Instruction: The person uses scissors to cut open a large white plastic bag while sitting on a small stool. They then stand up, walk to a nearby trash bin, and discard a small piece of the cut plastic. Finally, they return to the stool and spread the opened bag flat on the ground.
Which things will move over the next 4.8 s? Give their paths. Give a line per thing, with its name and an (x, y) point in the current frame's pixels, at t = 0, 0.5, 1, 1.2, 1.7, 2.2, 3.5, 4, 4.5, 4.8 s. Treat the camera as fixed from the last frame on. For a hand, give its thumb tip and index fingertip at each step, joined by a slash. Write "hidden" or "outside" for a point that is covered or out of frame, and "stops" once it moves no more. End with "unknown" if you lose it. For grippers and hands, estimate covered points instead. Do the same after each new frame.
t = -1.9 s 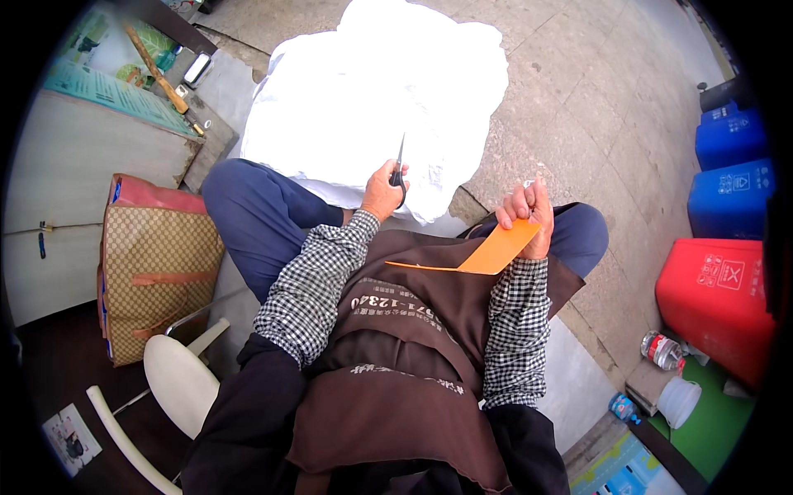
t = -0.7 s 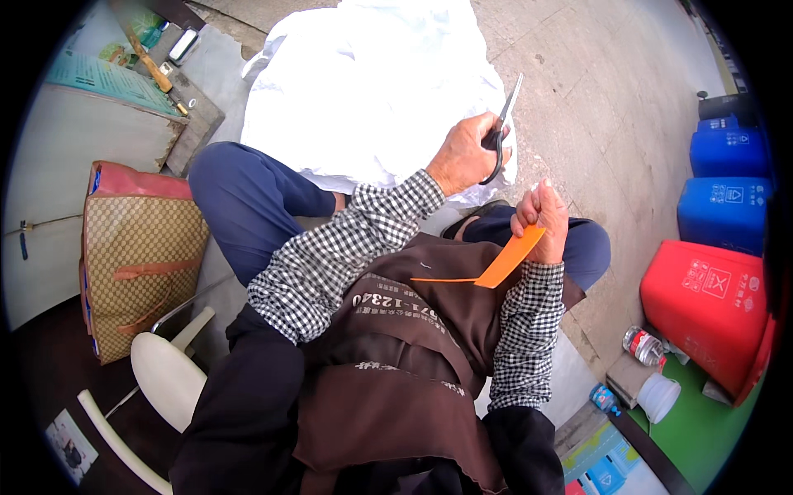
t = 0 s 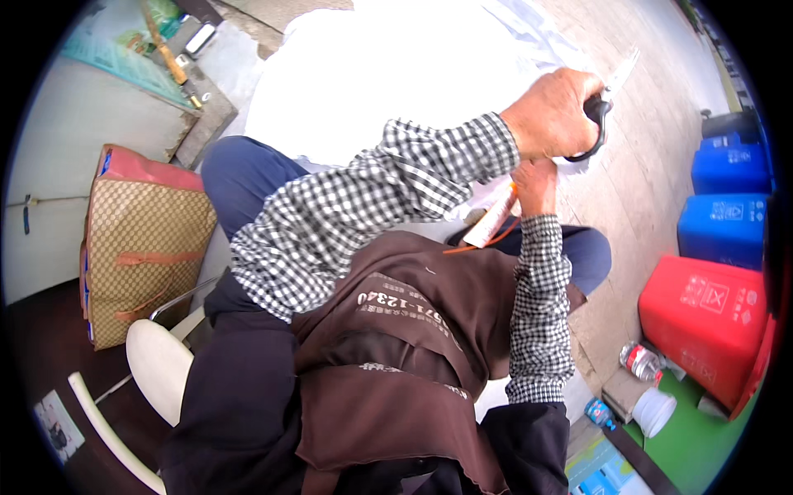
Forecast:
black-handled scissors: (603, 103) (361, 66) (311, 152) (367, 211) (364, 210) (391, 194) (320, 123) (320, 173) (253, 168) (219, 187)
orange tag with plastic tie: (492, 217) (533, 198) (444, 258) (434, 270) (434, 264) (437, 264) (503, 190) (487, 258) (448, 136) (312, 168)
left hand: (599, 130)/(590, 116) (380, 93)/(369, 78) (322, 178)/(305, 147) (371, 216)/(368, 190) (367, 237)/(375, 184) (380, 213)/(373, 194) (306, 159)/(298, 144) (324, 222)/(306, 224) (290, 204)/(286, 221) (241, 206)/(245, 226)
right hand: (514, 152)/(515, 159) (561, 144)/(559, 166) (411, 152)/(432, 181) (385, 170)/(406, 198) (405, 166)/(417, 193) (423, 160)/(437, 194) (488, 130)/(496, 145) (457, 180)/(475, 200) (413, 54)/(438, 72) (303, 85)/(321, 94)

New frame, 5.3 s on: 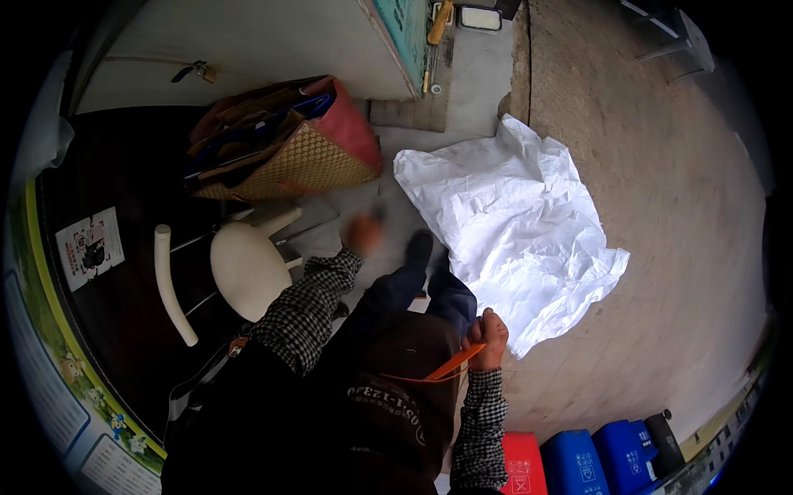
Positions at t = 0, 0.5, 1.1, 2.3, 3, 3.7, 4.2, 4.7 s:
black-handled scissors: (378, 208) (386, 185) (391, 138) (394, 136) (405, 114) (405, 114) hidden hidden
orange tag with plastic tie: (455, 361) (462, 312) (497, 294) (500, 254) (489, 258) (524, 303) (634, 270) (692, 161)
large white woven plastic bag: (520, 229) (520, 229) (520, 229) (520, 229) (520, 229) (536, 229) (574, 218) (593, 204)
left hand: (379, 221)/(368, 221) (374, 195)/(364, 197) (379, 149)/(368, 155) (381, 147)/(371, 152) (402, 151)/(399, 154) (532, 248)/(532, 246) (565, 288)/(564, 284) (617, 190)/(607, 183)
right hand: (490, 309)/(486, 330) (499, 253)/(493, 271) (512, 260)/(504, 264) (514, 231)/(507, 237) (504, 233)/(496, 236) (551, 266)/(545, 280) (666, 248)/(660, 259) (721, 185)/(714, 188)

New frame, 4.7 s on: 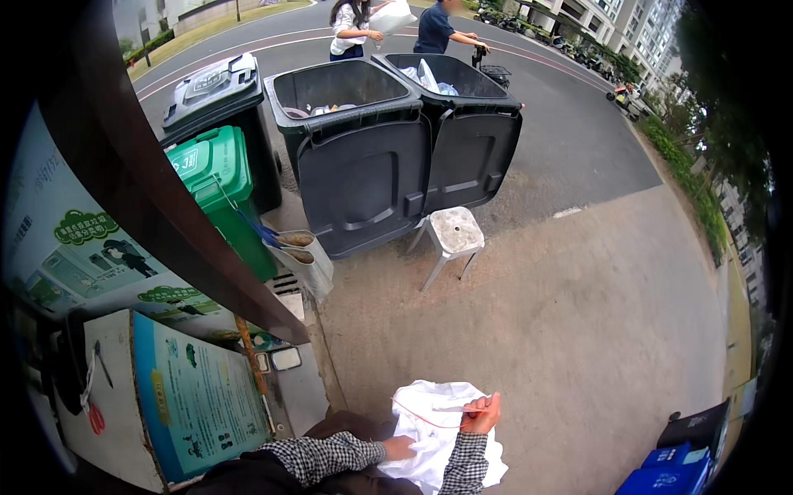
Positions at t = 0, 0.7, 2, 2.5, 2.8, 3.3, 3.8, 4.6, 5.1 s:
orange tag with plastic tie: (454, 410) (459, 167) hidden hidden hidden hidden hidden hidden hidden
large white woven plastic bag: (440, 433) (453, 330) (445, 303) (480, 320) (487, 338) (499, 306) (506, 292) (553, 286) (542, 286)
left hand: (415, 455)/(414, 446) (429, 350)/(426, 347) (415, 308)/(413, 310) (425, 325)/(421, 324) (425, 338)/(421, 337) (459, 292)/(460, 302) (472, 243)/(479, 254) (528, 228)/(539, 241) (521, 210)/(532, 222)
right hand: (499, 393)/(489, 406) (493, 144)/(482, 156) (413, 92)/(413, 95) (520, 397)/(517, 396) (510, 413)/(507, 415) (471, 388)/(459, 392) (501, 376)/(491, 371) (478, 355)/(470, 348) (507, 362)/(500, 356)

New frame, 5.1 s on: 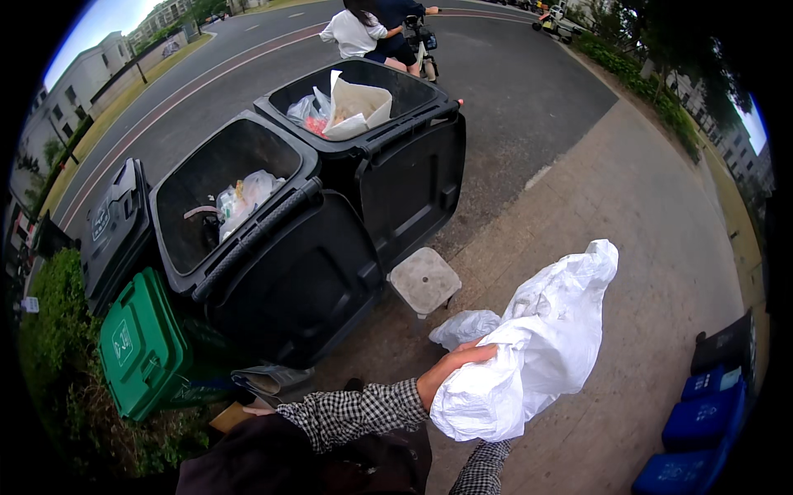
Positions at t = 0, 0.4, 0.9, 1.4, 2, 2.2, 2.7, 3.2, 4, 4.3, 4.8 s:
large white woven plastic bag: (539, 340) (551, 337) (529, 381) (503, 370) (488, 362) (482, 384) (477, 420) (487, 422) (472, 414) (474, 402) (506, 405)
left hand: (498, 348)/(515, 343) (465, 364)/(479, 359) (453, 418)/(461, 415) (413, 409)/(424, 407) (375, 352)/(377, 346) (378, 376)/(377, 367) (373, 413)/(377, 396) (384, 394)/(379, 373) (389, 420)/(377, 416) (410, 399)/(402, 402) (469, 421)/(465, 433)
right hand: (519, 408)/(511, 399) (604, 407)/(603, 398) (537, 444)/(531, 438) (554, 436)/(546, 431) (550, 453)/(546, 452) (547, 467)/(538, 461) (547, 491)/(538, 485) outside (522, 480)/(514, 482) (486, 457)/(483, 461) (441, 439)/(469, 422)

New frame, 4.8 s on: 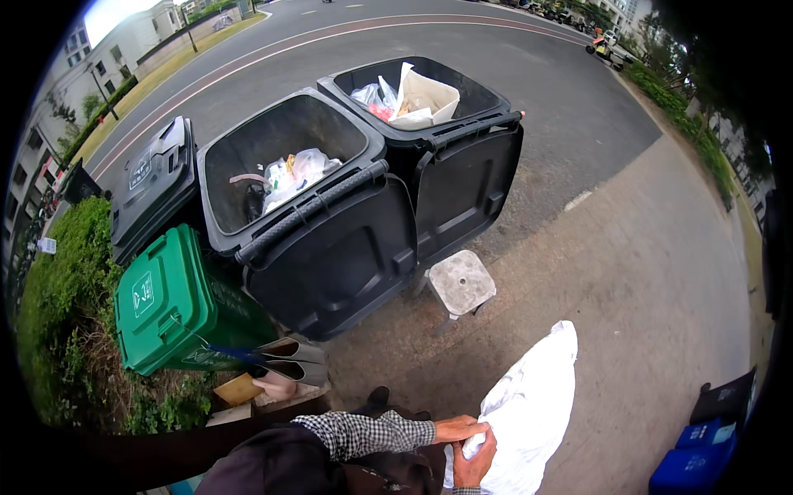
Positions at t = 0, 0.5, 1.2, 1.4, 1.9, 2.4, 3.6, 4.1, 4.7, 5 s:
large white woven plastic bag: (527, 415) (532, 415) (562, 484) outside outside outside outside (487, 451) outside outside
left hand: (489, 426)/(481, 438) (470, 435)/(497, 425) (533, 481)/(552, 482) (547, 465)/(562, 467) (558, 411)/(570, 396) (497, 405)/(494, 397) unknown
right hand: (458, 440)/(488, 427) (472, 454)/(484, 446) outside outside unknown

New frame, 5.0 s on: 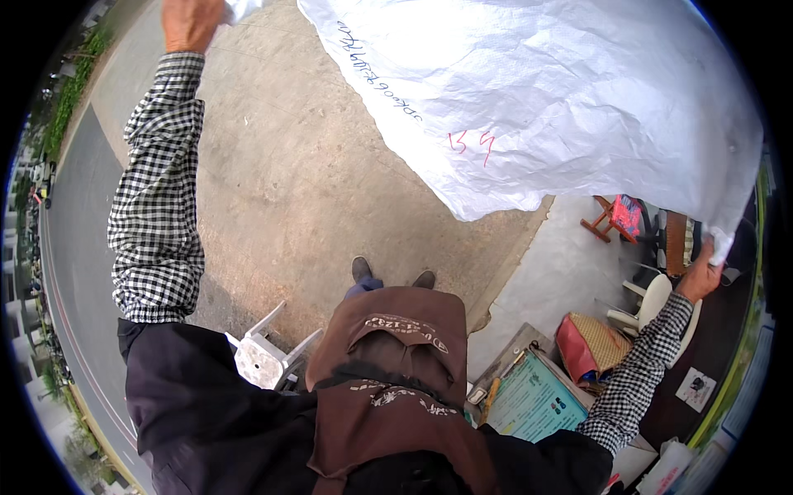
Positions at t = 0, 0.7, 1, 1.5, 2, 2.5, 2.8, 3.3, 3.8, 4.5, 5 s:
large white woven plastic bag: (545, 99) (467, 146) (446, 194) (438, 211) (438, 209) (444, 191) (440, 187) (397, 209) (364, 197) (479, 173) (483, 175)
left hand: (269, 31)/(275, 22) (286, 128)/(282, 124) (295, 219)/(293, 216) (288, 237)/(286, 234) (281, 221)/(280, 215) (404, 238)/(397, 225) (416, 260)/(413, 248) (324, 311)/(340, 292) (249, 307)/(258, 292) (450, 253)/(461, 243) (450, 255)/(432, 234)
right hand: (702, 242)/(705, 235) (628, 287)/(632, 276) (560, 319)/(562, 307) (521, 318)/(529, 307) (508, 319)/(511, 315) (418, 296)/(418, 293) (352, 299)/(349, 286) (457, 247)/(444, 264) (475, 236)/(475, 233) (382, 226)/(387, 216) (369, 231)/(368, 215)

